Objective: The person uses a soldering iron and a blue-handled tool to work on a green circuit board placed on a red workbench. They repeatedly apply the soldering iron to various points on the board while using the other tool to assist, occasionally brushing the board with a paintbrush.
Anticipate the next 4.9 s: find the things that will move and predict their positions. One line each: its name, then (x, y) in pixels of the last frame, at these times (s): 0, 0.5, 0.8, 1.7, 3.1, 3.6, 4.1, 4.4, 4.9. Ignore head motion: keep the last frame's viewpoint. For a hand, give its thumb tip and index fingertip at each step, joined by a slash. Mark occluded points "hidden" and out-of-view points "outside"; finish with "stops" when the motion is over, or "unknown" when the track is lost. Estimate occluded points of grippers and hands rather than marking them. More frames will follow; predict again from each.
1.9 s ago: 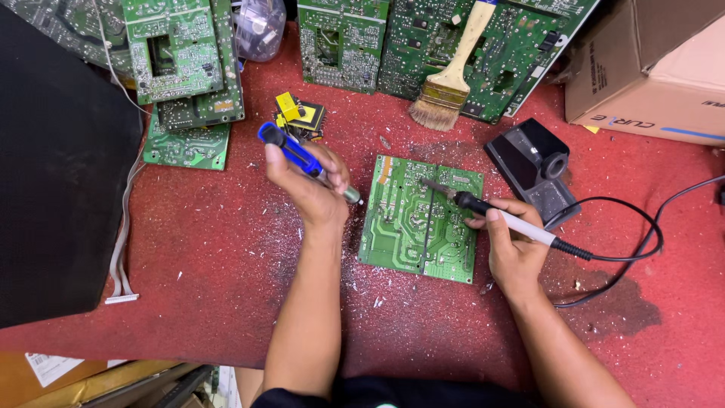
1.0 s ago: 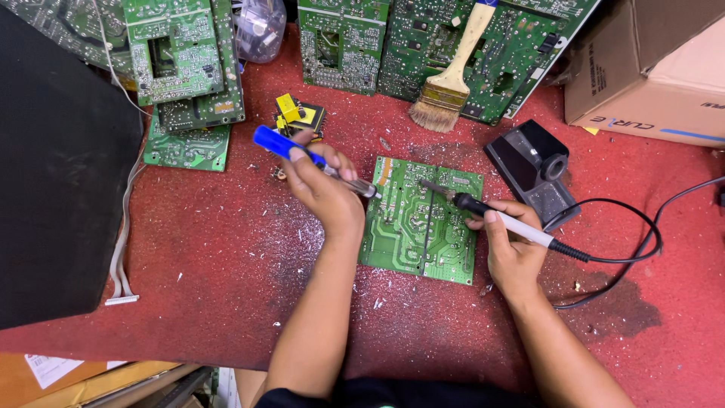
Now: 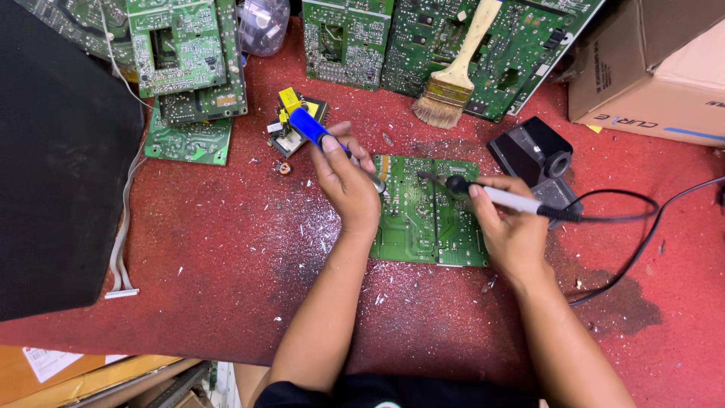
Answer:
blue desoldering pump: (335, 150) (355, 129) (363, 127) (349, 129) (345, 143) (352, 133) (369, 135) (369, 137) (377, 128)
soldering iron: (496, 196) (493, 162) (499, 174) (533, 211) (511, 208) (512, 180) (510, 173) (512, 189) (512, 199)
left hand: (328, 142)/(347, 128) (367, 120)/(358, 102) (374, 117)/(364, 100) (334, 111)/(356, 104) (330, 129)/(347, 117) (362, 124)/(356, 107) (380, 127)/(366, 109) (381, 130)/(366, 111) (391, 122)/(373, 103)
right hand: (474, 190)/(480, 181) (464, 163)/(467, 158) (472, 173)/(474, 164) (511, 202)/(514, 191) (494, 199)/(496, 190) (493, 174)/(491, 170) (489, 171)/(487, 163) (494, 183)/(490, 175) (493, 191)/(490, 182)

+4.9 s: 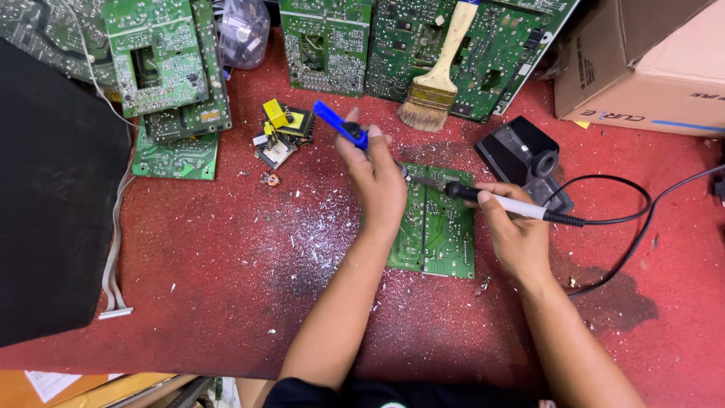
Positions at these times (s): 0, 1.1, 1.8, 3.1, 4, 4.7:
blue desoldering pump: (359, 138) (370, 141) (293, 143) (355, 144) stops
soldering iron: (498, 202) (514, 201) (508, 205) (497, 199) (499, 202) (506, 203)
left hand: (372, 132)/(354, 113) (389, 138)/(384, 118) (273, 128)/(259, 103) (350, 138)/(363, 120) (370, 140)/(366, 121) (368, 139)/(365, 121)
right hand: (479, 195)/(476, 185) (503, 191)/(495, 186) (497, 195)/(491, 188) (481, 190)/(476, 185) (486, 193)/(480, 188) (494, 192)/(487, 188)

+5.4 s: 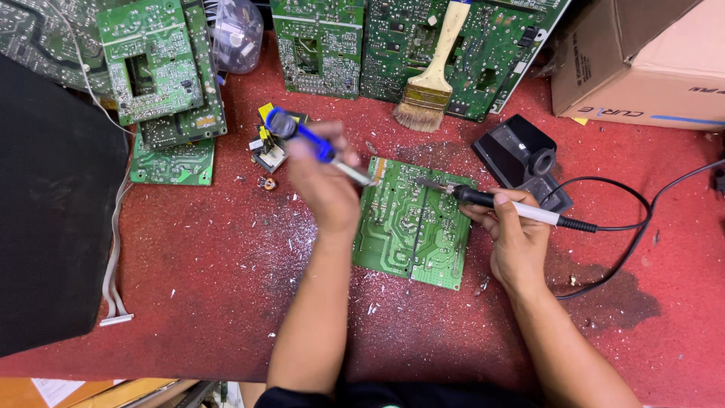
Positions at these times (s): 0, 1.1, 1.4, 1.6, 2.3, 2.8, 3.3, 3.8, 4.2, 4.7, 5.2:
blue desoldering pump: (323, 151) (322, 143) (339, 146) (331, 147) (427, 272) (375, 290) (406, 292) (302, 278) (301, 223) (349, 195) (322, 178)
soldering iron: (509, 206) (511, 208) (510, 207) (520, 208) (491, 201) (511, 206) (536, 210) (532, 216) (566, 211) (555, 221) (552, 220)
green circuit board with orange corner strip: (413, 222) (413, 222) (413, 222) (413, 222) (413, 222) (416, 223) (411, 217) (399, 220) (395, 216) stops
left hand: (293, 143)/(337, 128) (314, 130)/(319, 112) (342, 132)/(341, 114) (342, 131)/(332, 111) (465, 298)/(454, 262) (428, 290)/(403, 272) (427, 300)/(436, 265) (347, 278)/(318, 232) (327, 229)/(296, 187) (348, 182)/(330, 151) (316, 173)/(289, 138)
right hand: (501, 195)/(493, 191) (500, 198)/(493, 193) (501, 197)/(494, 192) (515, 199)/(509, 190) (483, 198)/(474, 180) (509, 205)/(502, 186) (539, 205)/(527, 185) (528, 203)/(523, 196) (564, 191)/(545, 205) (556, 202)/(541, 206) (557, 207)/(542, 208)

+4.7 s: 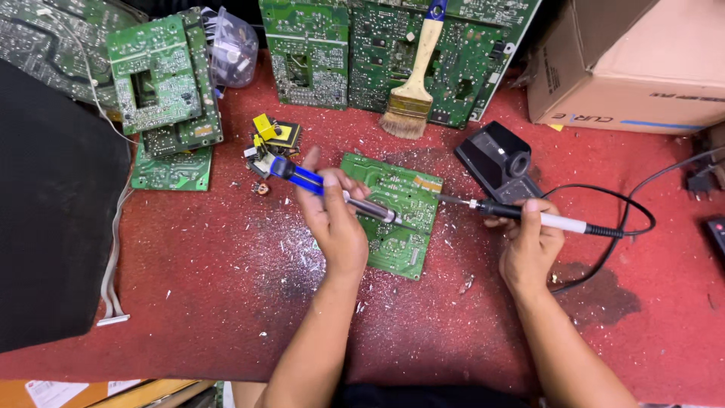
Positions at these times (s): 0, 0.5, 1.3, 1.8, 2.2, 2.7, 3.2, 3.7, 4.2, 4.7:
blue desoldering pump: (333, 192) (308, 176) (290, 193) (332, 184) (348, 193) (352, 194) (352, 195) (353, 195) (354, 193) (360, 169)
soldering iron: (530, 216) (529, 217) (534, 219) (525, 217) (536, 216) (532, 214) (517, 216) stops
left hand: (332, 179)/(315, 152) (302, 171)/(278, 141) (270, 181)/(278, 151) (315, 179)/(341, 160) (339, 188)/(367, 173) (346, 191)/(375, 174) (348, 191)/(376, 175) (350, 191)/(378, 174) (349, 189)/(377, 173) (372, 165)/(368, 144)
right hand: (530, 198)/(517, 202) (534, 204)/(520, 205) (537, 206)/(524, 206) (531, 209)/(517, 204) (537, 201)/(524, 205) (532, 199)/(520, 203) (516, 205)/(506, 206) (506, 208)/(502, 211) (502, 210)/(501, 215) (499, 211)/(500, 213)

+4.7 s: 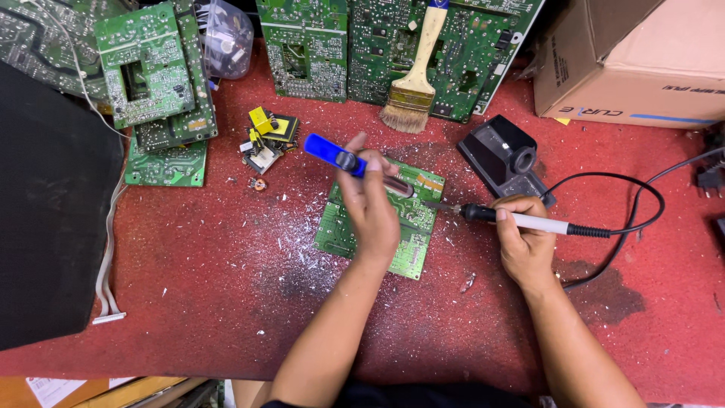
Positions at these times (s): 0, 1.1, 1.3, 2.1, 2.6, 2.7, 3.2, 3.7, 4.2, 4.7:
blue desoldering pump: (359, 167) (371, 172) (318, 186) (305, 179) (342, 180) (341, 180) (346, 181) (349, 181) (336, 177) (353, 169)
soldering iron: (517, 219) (544, 214) (542, 212) (522, 216) (502, 221) (500, 221) (497, 226) (480, 225) (480, 211) (536, 204)
left hand: (372, 163)/(368, 140) (386, 169)/(390, 149) (261, 205)/(339, 190) (282, 169)/(294, 143) (324, 171)/(355, 160) (324, 173)/(356, 160) (333, 173)/(363, 160) (340, 174)/(369, 161) (343, 173)/(342, 151) (364, 166)/(364, 148)
right hand: (503, 210)/(503, 211) (533, 201)/(529, 202) (536, 198)/(528, 201) (513, 204)/(505, 204) (490, 212)/(486, 209) (489, 212)/(484, 208) (482, 218)/(482, 214) (460, 217)/(464, 213) (460, 205)/(461, 200) (525, 190)/(518, 190)

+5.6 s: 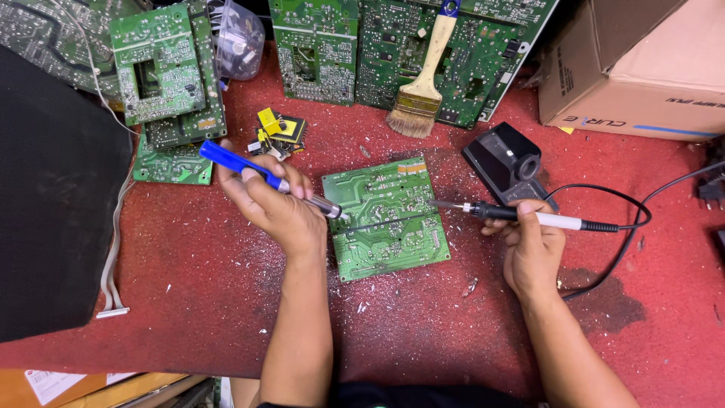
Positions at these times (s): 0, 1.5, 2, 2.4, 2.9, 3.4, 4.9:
blue desoldering pump: (274, 181) (290, 239) (264, 233) (296, 246) (298, 220) (293, 280) (320, 250)
soldering iron: (527, 216) (538, 215) (532, 217) (506, 229) (500, 232) (499, 229) (481, 255)
left hand: (247, 168)/(225, 148) (253, 260)/(318, 241) (238, 228)/(218, 193) (242, 248)/(293, 208) (301, 223)/(293, 194) (241, 305)/(319, 288) (304, 251)/(329, 230)
right hand: (526, 204)/(514, 204) (540, 207)/(522, 205) (535, 208)/(516, 206) (506, 222)/(488, 222) (499, 224)/(483, 222) (498, 223)/(482, 223) (462, 249)/(460, 247)

